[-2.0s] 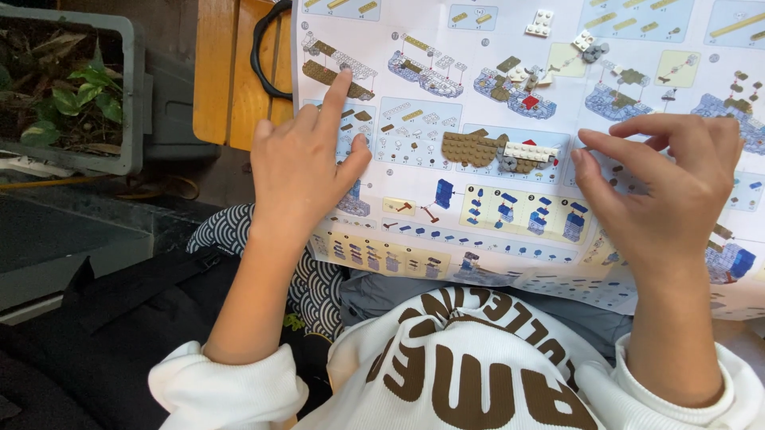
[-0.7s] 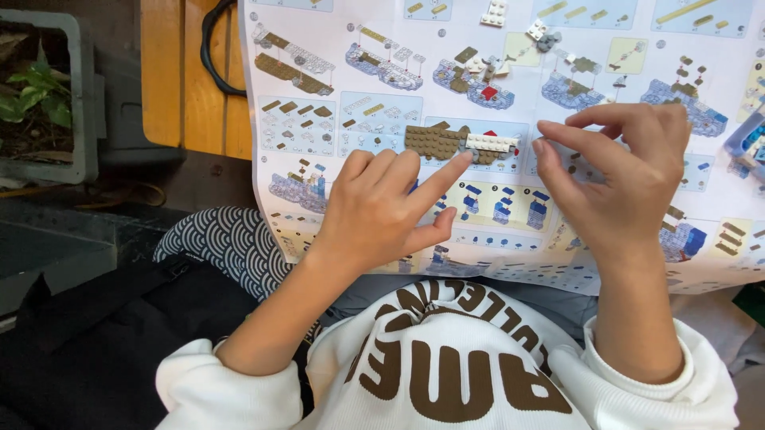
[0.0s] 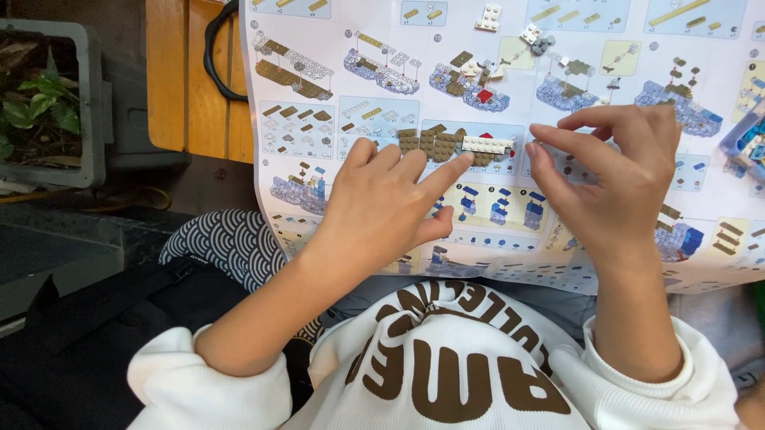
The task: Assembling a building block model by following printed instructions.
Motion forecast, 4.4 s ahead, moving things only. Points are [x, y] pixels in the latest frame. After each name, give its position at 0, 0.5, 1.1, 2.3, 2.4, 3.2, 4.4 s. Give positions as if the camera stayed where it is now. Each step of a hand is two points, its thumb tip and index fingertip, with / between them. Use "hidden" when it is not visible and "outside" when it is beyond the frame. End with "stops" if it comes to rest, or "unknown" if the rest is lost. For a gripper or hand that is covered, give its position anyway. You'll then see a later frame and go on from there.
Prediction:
left hand: [447, 199]/[465, 156] [441, 185]/[462, 163] [437, 164]/[455, 141] [407, 159]/[410, 122] [418, 165]/[419, 119] [437, 164]/[436, 126] [323, 153]/[297, 102]
right hand: [532, 130]/[537, 132] [517, 147]/[523, 139] [465, 160]/[475, 137] [468, 157]/[473, 134] [468, 157]/[473, 133] [535, 133]/[550, 101] [586, 111]/[600, 98]

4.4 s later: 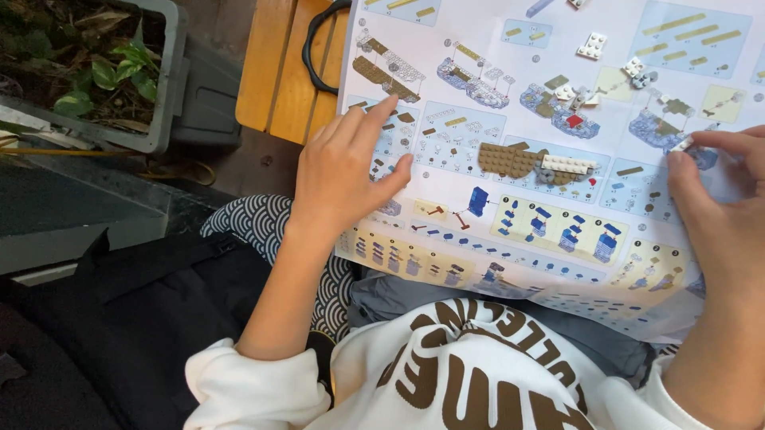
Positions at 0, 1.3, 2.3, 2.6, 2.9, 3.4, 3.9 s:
small white plate: [681, 145] [575, 169] [544, 160] stops
left hand: [406, 152]/[393, 100] [419, 143]/[397, 75] [420, 145]/[397, 74] [419, 145]/[397, 75] [419, 145]/[395, 79] [423, 155]/[398, 99] [423, 154]/[398, 98]
right hand: [676, 151]/[695, 139] [568, 170]/[580, 157] [547, 165]/[550, 151] stops

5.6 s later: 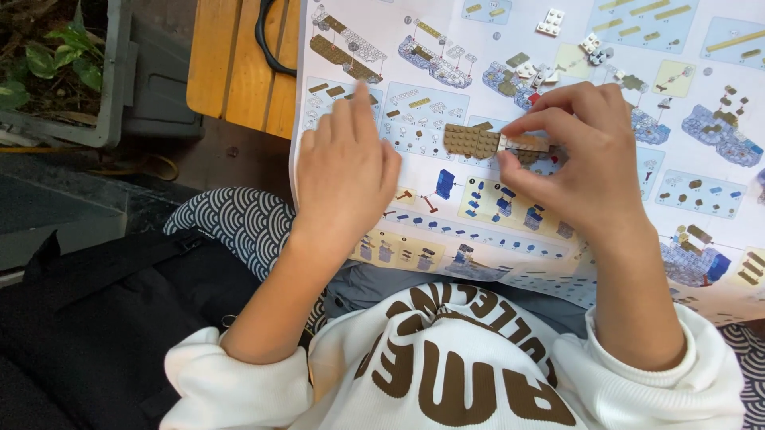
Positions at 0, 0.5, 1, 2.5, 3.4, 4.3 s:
left hand: [385, 139]/[362, 83] [494, 146]/[498, 141] [496, 146]/[496, 147] [495, 120]/[548, 95] [484, 162]/[481, 134] [489, 156]/[481, 137]
right hand: [506, 150]/[509, 134] [503, 149]/[505, 132] [522, 160]/[525, 119] [523, 157]/[518, 142] [497, 158]/[504, 144] [501, 149]/[507, 141]

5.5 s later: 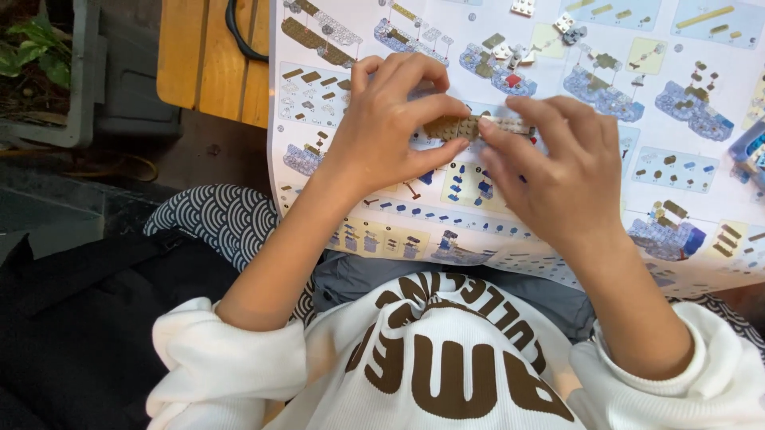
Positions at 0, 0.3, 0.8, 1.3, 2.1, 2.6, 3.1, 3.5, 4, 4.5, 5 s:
white and brown brick assembly with grey round piece: [509, 125] [507, 127] [504, 129] [504, 128] [509, 126] [502, 128] [501, 129] [517, 129] [532, 113] [562, 130] [519, 122]
small white plate: [485, 122] [482, 124] [485, 125] [490, 124] [496, 121] [487, 124] [487, 124] [505, 124] [524, 108] [515, 113] [507, 118]
left hand: [467, 136]/[461, 116] [466, 137]/[459, 119] [467, 133]/[461, 113] [467, 137]/[458, 127] [468, 137]/[459, 124] [472, 133]/[461, 128] [470, 137]/[455, 131] [461, 141]/[455, 118] [463, 138]/[459, 119] [463, 139]/[458, 123] [463, 135]/[459, 127]
right hand: [483, 143]/[487, 131] [488, 124]/[495, 134] [486, 126]/[493, 119] [502, 138]/[506, 113] [510, 138]/[510, 110] [502, 135]/[502, 113] [502, 136]/[502, 114] [518, 141]/[521, 117] [536, 124]/[538, 101] [590, 122]/[555, 146] [516, 135]/[523, 106]

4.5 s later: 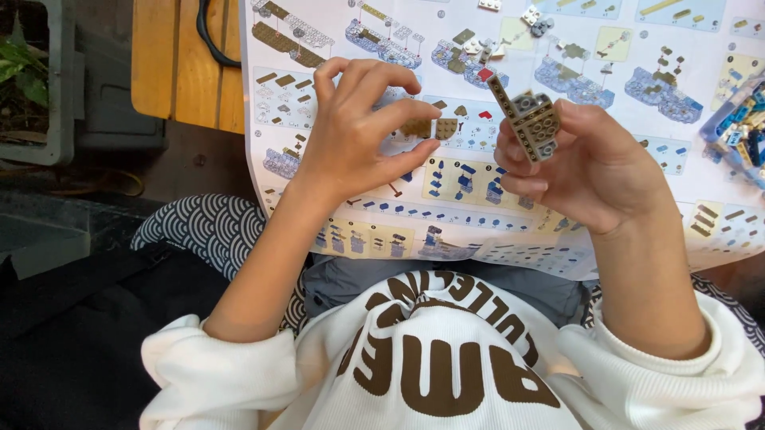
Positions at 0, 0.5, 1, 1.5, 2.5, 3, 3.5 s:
white and brown brick assembly with grey round piece: [530, 121] [491, 115] [473, 121] stops
small white plate: [487, 107] [479, 112] [460, 117] [465, 117] [458, 121] stops
left hand: [437, 135]/[430, 119] [438, 131]/[432, 124] [438, 128]/[436, 125] [440, 124]/[435, 126] [430, 123]/[430, 127] [419, 136]/[408, 91] [423, 135]/[413, 108]
right hand: [555, 110]/[523, 136] [489, 129]/[494, 100] [477, 128]/[473, 104] [481, 127]/[478, 103] [469, 131]/[468, 108] [479, 128]/[474, 106] [473, 127]/[468, 106]

